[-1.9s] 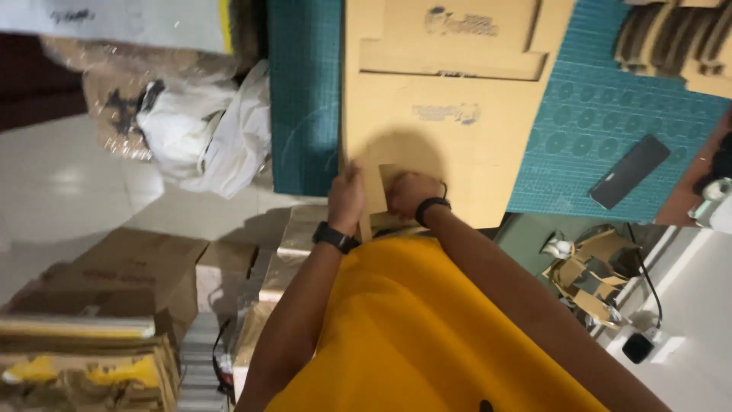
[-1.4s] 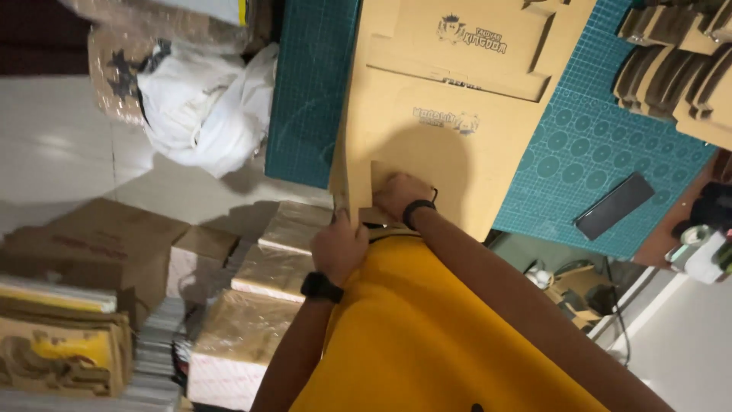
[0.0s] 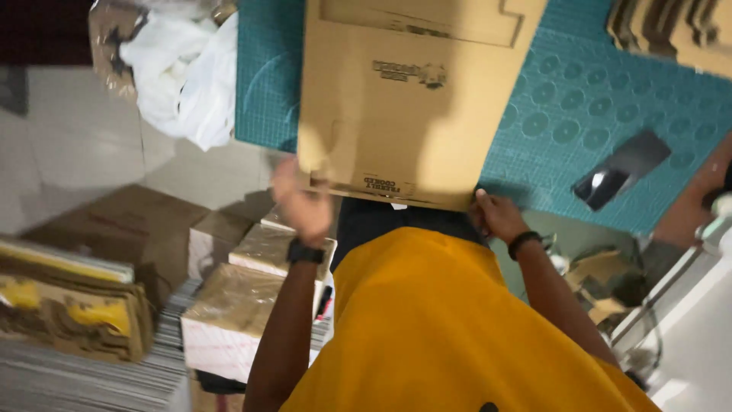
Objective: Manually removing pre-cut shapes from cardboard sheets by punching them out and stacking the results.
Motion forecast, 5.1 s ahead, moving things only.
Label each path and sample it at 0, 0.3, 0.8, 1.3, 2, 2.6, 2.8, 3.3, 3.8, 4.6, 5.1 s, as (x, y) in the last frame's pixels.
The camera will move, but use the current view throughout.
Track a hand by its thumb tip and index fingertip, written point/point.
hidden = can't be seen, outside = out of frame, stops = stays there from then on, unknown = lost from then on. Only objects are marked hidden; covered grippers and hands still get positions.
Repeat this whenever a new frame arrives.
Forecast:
stack of die-cut printed cardboard sheets: (414, 57) (411, 60) (413, 48) (412, 52) (418, 54) (417, 51) (420, 52) (417, 56) (418, 51) (418, 45) (416, 41)
left hand: (327, 177)/(293, 158) (446, 208)/(479, 138) (446, 210)/(474, 136) (435, 199)/(472, 136) (449, 206)/(469, 139) (454, 200)/(449, 111) (451, 201)/(448, 110) (447, 192)/(460, 123) (441, 181)/(454, 110) (330, 83)/(300, 61) (345, 54)/(329, 54)
right hand: (478, 190)/(472, 210) (471, 199)/(440, 220) (457, 201)/(438, 223) (453, 208)/(442, 226) (450, 215)/(447, 225) (466, 173)/(470, 182) (469, 176)/(472, 188) (481, 169)/(477, 184) (484, 165)/(464, 182) (449, 159)/(474, 169) (453, 165)/(477, 172)

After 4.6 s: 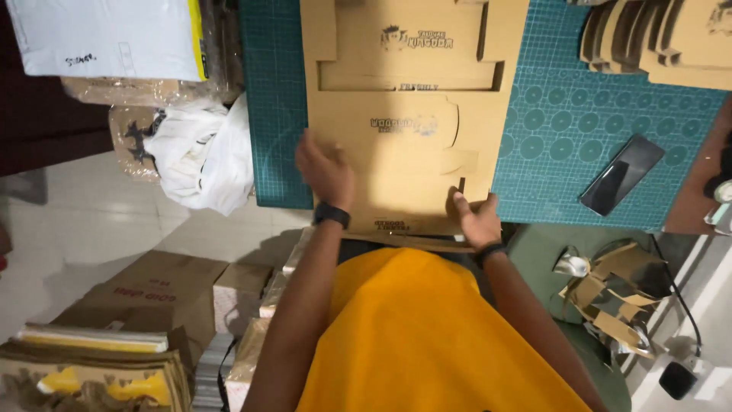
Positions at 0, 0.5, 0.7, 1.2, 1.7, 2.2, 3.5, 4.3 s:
left hand: (335, 143)/(306, 128) (347, 119)/(331, 118) (342, 121)/(333, 131) (337, 120)/(328, 131) (342, 115)/(327, 129) (336, 119)/(324, 122) (319, 159)/(310, 150) (334, 165)/(324, 157)
right hand: (455, 193)/(480, 196) (460, 197)/(483, 197) (448, 181)/(449, 170) (350, 126)/(358, 146) (354, 125)/(362, 145) (352, 128)/(361, 143) (332, 157)/(339, 179) (335, 159)/(343, 175)

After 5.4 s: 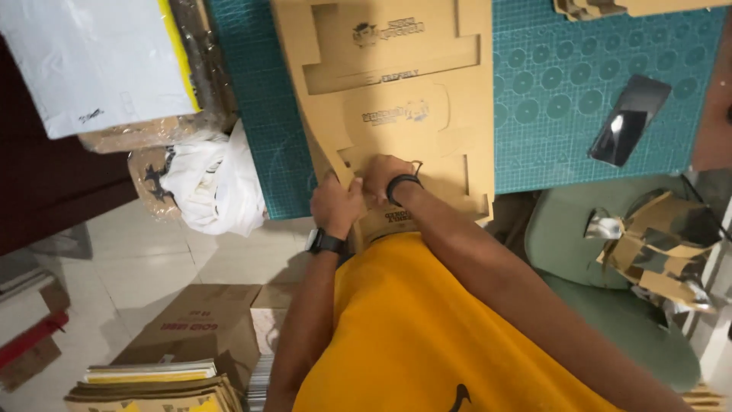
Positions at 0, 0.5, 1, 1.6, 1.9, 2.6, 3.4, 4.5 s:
stack of die-cut printed cardboard sheets: (392, 89) (391, 85) (391, 86) (415, 60) (392, 77) (387, 73) (396, 68) (399, 76)
left hand: (358, 179)/(341, 184) (341, 158)/(352, 169) (353, 162)/(357, 183) (391, 146)/(398, 169) (339, 154)/(339, 160) (324, 112)/(338, 109) (360, 85)/(356, 90) (330, 115)/(299, 104)
right hand: (370, 187)/(377, 191) (367, 192)/(369, 192) (366, 187)/(373, 186) (368, 184)/(371, 184) (370, 190)/(381, 194) (354, 119)/(379, 131) (372, 124)/(385, 138) (494, 104)/(510, 94)

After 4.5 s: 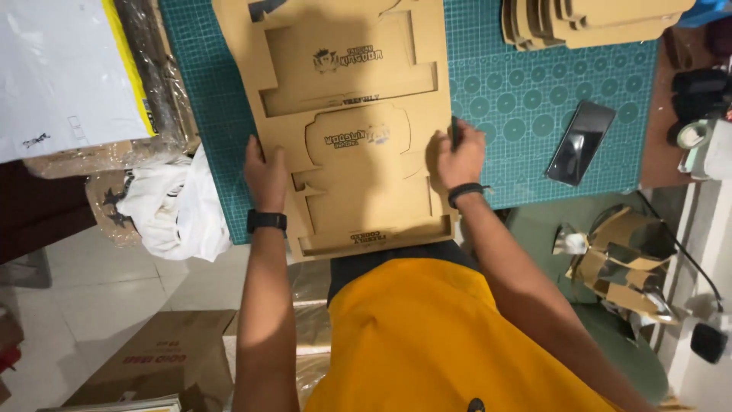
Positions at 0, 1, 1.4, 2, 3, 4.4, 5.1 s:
left hand: (282, 145)/(253, 133) (404, 137)/(339, 104) (385, 126)/(332, 105) (433, 168)/(367, 117) (433, 164)/(360, 121) (434, 163)/(361, 122) (426, 165)/(358, 122)
right hand: (442, 133)/(457, 124) (413, 129)/(420, 132) (403, 152)/(415, 156) (432, 166)/(438, 162) (436, 171)/(438, 169) (426, 171)/(437, 168) (423, 170)/(428, 173)

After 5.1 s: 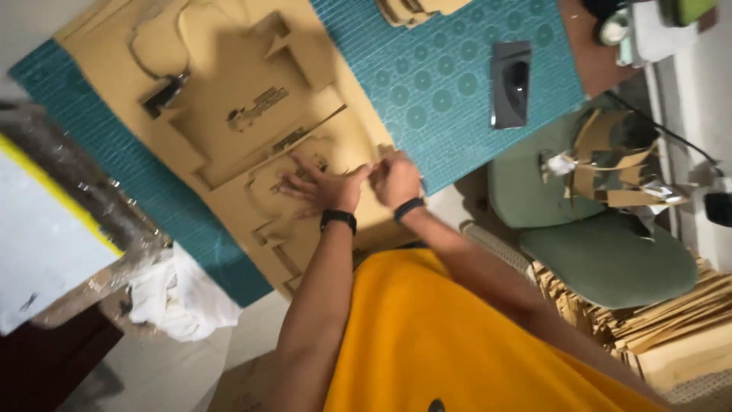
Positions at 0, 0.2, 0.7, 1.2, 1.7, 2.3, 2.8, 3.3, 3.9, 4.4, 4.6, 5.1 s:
left hand: (370, 167)/(291, 155) (370, 167)/(290, 153) (381, 201)/(326, 146) (375, 195)/(325, 144) (366, 200)/(324, 141) (376, 197)/(323, 137) (362, 209)/(329, 144) (363, 172)/(293, 150) (367, 168)/(297, 149) (370, 166)/(297, 151) (374, 165)/(298, 150) (363, 155)/(296, 149)
right hand: (375, 167)/(382, 167) (380, 178)/(399, 158) (369, 182)/(391, 164) (373, 185)/(370, 186) (369, 169)/(377, 184) (383, 159)/(387, 184) (365, 170)/(376, 174) (372, 177)/(390, 171) (367, 177)/(379, 181) (363, 159)/(384, 144) (370, 156)/(382, 143) (358, 157)/(374, 135)

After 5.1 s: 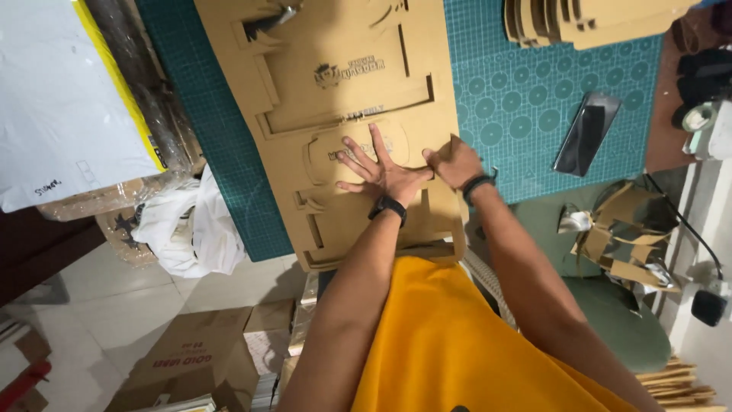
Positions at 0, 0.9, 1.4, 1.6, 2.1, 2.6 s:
stack of die-cut printed cardboard sheets: (348, 117) (349, 117) (350, 115) (353, 115) (345, 124) (333, 129)
left hand: (432, 156)/(369, 127) (416, 158)/(369, 127) (419, 169)/(370, 126) (414, 169)/(369, 125) (328, 157)/(306, 135) (303, 144)/(283, 128)
right hand: (424, 156)/(441, 139) (415, 157)/(434, 165) (427, 151)/(433, 144) (433, 143)/(432, 140) (425, 155)/(423, 150) (399, 187)/(394, 179)

